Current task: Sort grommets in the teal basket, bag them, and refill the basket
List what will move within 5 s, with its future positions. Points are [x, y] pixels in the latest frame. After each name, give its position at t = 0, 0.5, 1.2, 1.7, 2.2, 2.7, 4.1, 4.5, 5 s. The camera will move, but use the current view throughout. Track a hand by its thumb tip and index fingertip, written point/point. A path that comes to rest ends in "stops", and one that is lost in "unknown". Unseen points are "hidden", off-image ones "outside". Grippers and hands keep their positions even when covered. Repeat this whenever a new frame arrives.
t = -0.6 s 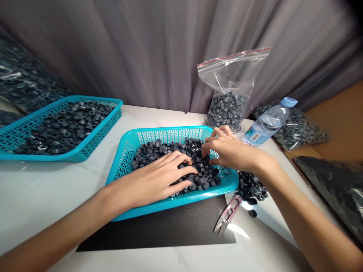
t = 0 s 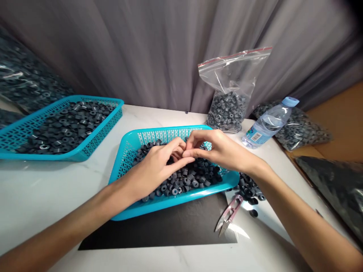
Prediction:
left hand: [194, 161]/[190, 156] [185, 154]/[184, 151] [187, 159]/[187, 154] [188, 158]/[185, 158] [179, 158]/[185, 153] [184, 160]/[186, 156] [187, 153]/[184, 156] [184, 146]/[180, 151] [185, 149]/[185, 144]
right hand: [185, 153]/[190, 155] [212, 164]/[210, 161] [209, 153]/[207, 156] [186, 154]/[188, 156] [207, 153]/[206, 148] [194, 156]/[194, 159] [186, 155]/[185, 157] [193, 152]/[192, 152] [205, 167]/[201, 161]

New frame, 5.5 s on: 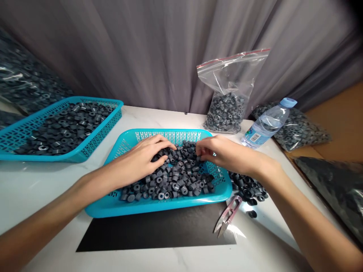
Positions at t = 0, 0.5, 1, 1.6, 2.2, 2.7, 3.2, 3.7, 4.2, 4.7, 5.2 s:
left hand: [171, 156]/[178, 151] [176, 171]/[181, 163] [178, 167]/[177, 165] [179, 163]/[177, 160] [186, 161]/[185, 155] [187, 160]/[186, 155] [179, 149]/[176, 149] [178, 158]/[178, 153] [182, 166]/[183, 157] [175, 156]/[178, 153] [176, 172]/[184, 163]
right hand: [203, 157]/[202, 160] [195, 162]/[193, 161] [197, 155]/[197, 160] [185, 161]/[185, 163] [190, 157]/[189, 156] [191, 161]/[190, 155] [198, 151]/[198, 153] [185, 162]/[181, 164] [193, 158]/[190, 160] [195, 159]/[190, 157] [199, 163]/[195, 164]

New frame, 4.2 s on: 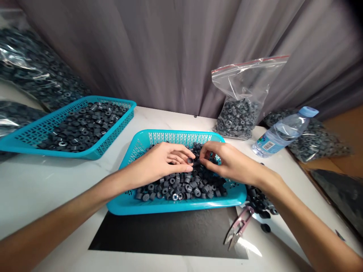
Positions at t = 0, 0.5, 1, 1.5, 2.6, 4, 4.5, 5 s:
left hand: [195, 170]/[196, 160] [187, 159]/[189, 155] [187, 175]/[194, 166] [188, 177]/[191, 166] [188, 175]/[191, 172] [192, 175]/[192, 176] [187, 175]/[188, 175] [194, 160]/[191, 158]
right hand: [205, 162]/[202, 163] [207, 163]/[202, 161] [210, 168]/[206, 168] [201, 162]/[201, 162] [197, 162]/[198, 166] [209, 161]/[208, 158] [190, 176]/[192, 174] [193, 156]/[193, 161]

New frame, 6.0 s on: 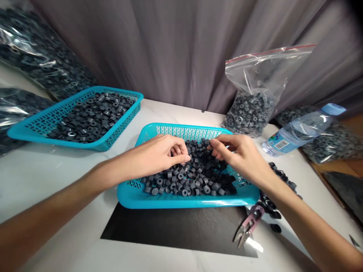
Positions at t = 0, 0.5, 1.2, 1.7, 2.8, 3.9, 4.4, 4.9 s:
right hand: [211, 144]/[212, 156] [188, 170]/[188, 168] [194, 155]/[198, 154] [190, 155]/[189, 155] [189, 162]/[194, 163] [190, 158]/[188, 159] [198, 154]/[201, 158] [198, 155]/[199, 158]

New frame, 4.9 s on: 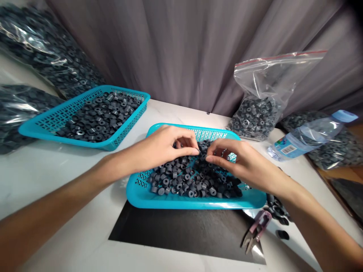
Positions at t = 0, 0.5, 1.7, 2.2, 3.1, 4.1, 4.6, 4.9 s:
left hand: [199, 153]/[196, 155] [186, 167]/[185, 162] [189, 152]/[189, 153] [191, 166]/[188, 163] [183, 158]/[180, 159] [177, 149]/[176, 150] [202, 145]/[198, 142] [200, 148]/[198, 149]
right hand: [208, 156]/[208, 160] [216, 155]/[227, 160] [209, 158]/[216, 163] [204, 163]/[210, 166] [218, 164]/[218, 159] [216, 167]/[221, 173] [207, 155]/[206, 157] [202, 156]/[203, 156]

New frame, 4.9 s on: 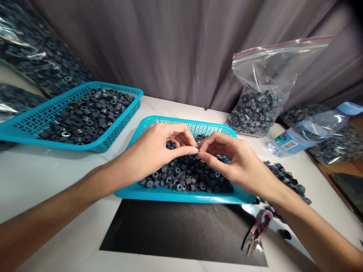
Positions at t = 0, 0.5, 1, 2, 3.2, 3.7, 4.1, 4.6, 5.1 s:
left hand: [197, 148]/[195, 149] [187, 143]/[183, 144] [193, 167]/[193, 169] [195, 160]/[202, 156] [197, 153]/[198, 152] [195, 151]/[195, 149] [196, 153]/[195, 153] [204, 151]/[204, 152] [198, 151]/[199, 142]
right hand: [199, 157]/[200, 157] [211, 151]/[211, 150] [216, 153]/[212, 144] [228, 176]/[223, 172] [212, 161]/[214, 158] [215, 171]/[215, 172] [219, 153]/[218, 155] [211, 160]/[209, 163] [220, 176]/[217, 176]

